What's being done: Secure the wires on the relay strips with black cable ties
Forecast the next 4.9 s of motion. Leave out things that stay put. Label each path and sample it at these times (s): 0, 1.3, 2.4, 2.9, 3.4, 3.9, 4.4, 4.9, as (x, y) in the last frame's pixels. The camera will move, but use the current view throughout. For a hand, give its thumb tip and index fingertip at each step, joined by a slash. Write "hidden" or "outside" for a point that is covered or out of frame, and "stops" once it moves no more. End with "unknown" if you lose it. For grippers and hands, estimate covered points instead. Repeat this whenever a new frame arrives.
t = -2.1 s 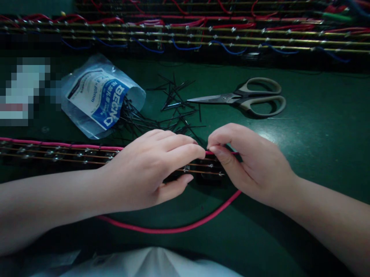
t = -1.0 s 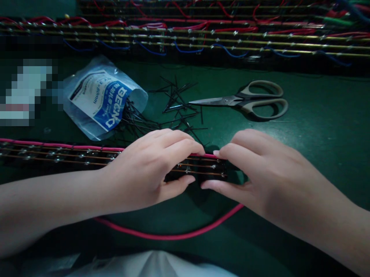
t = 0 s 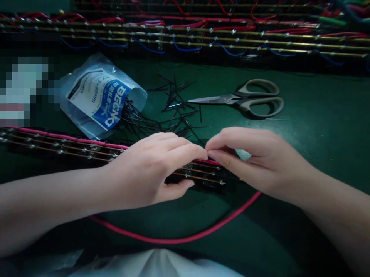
left hand: (188, 173)/(204, 160) (187, 170)/(205, 156) (189, 172)/(198, 163) (190, 174)/(198, 165) (190, 175)/(199, 165) (190, 175)/(197, 168) (188, 170)/(200, 157) (187, 170)/(197, 159)
right hand: (211, 151)/(208, 160) (198, 145)/(213, 147) (198, 153)/(204, 148) (198, 149)/(210, 146) (196, 144)/(211, 139) (197, 154)/(205, 150) (198, 153)/(211, 148) (195, 154)/(213, 145)

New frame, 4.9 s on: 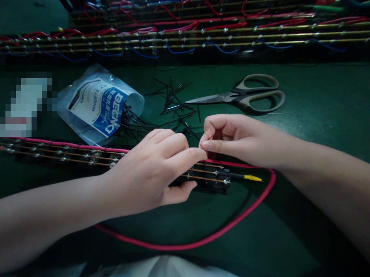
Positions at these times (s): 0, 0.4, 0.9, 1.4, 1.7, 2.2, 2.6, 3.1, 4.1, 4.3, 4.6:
right hand: (195, 155)/(214, 144) (195, 154)/(215, 145) (201, 161)/(209, 151) (199, 153)/(209, 147) (196, 153)/(211, 148) (196, 147)/(208, 141) (191, 148)/(209, 151) (185, 144)/(209, 156) (188, 146)/(214, 157) (190, 145)/(216, 155) (199, 150)/(220, 157)

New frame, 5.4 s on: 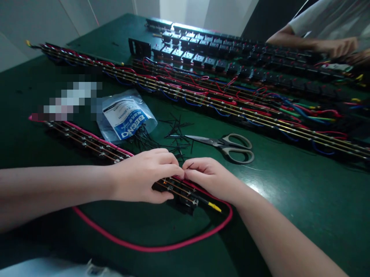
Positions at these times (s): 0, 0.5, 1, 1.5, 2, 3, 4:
left hand: (169, 188)/(181, 178) (171, 187)/(184, 177) (171, 189)/(183, 178) (173, 188)/(185, 177) (174, 188)/(185, 177) (172, 193)/(185, 177) (156, 231)/(152, 236)
right hand: (184, 173)/(183, 183) (185, 169)/(183, 178) (187, 169)/(185, 179) (183, 168)/(185, 175) (183, 163)/(184, 169) (193, 151)/(194, 161) (201, 147)/(200, 152)

